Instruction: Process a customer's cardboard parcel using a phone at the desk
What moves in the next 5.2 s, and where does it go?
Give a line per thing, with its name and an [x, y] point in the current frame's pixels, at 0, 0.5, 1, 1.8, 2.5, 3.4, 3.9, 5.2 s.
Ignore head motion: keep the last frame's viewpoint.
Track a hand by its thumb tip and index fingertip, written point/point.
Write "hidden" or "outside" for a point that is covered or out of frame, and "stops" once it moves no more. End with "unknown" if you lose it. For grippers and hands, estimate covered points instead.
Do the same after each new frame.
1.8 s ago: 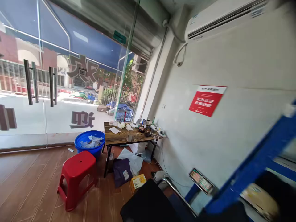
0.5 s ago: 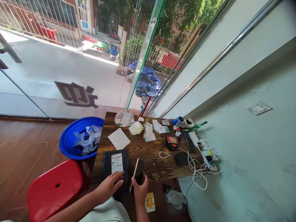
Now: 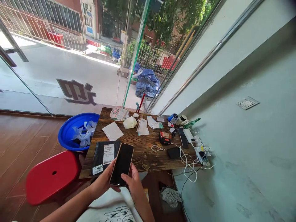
smartphone: [122, 165] [126, 177] [124, 179] [128, 177] [130, 178] [128, 175] [108, 165] [109, 168]
right hand: [122, 173]/[124, 161] [125, 176]/[125, 168] [123, 189]/[125, 169] [141, 180]/[133, 164] [137, 168]/[131, 165] [139, 164]/[128, 162] [118, 160]/[108, 162] [113, 162]/[112, 156]

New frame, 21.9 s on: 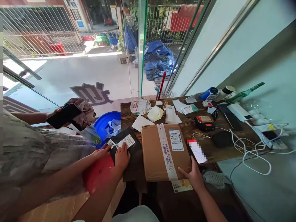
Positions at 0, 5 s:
black plastic mailer with white labels: [124, 144] outside
taped cardboard box: [165, 151] outside
right hand: [179, 166]/[191, 155] [137, 172]/[134, 163]

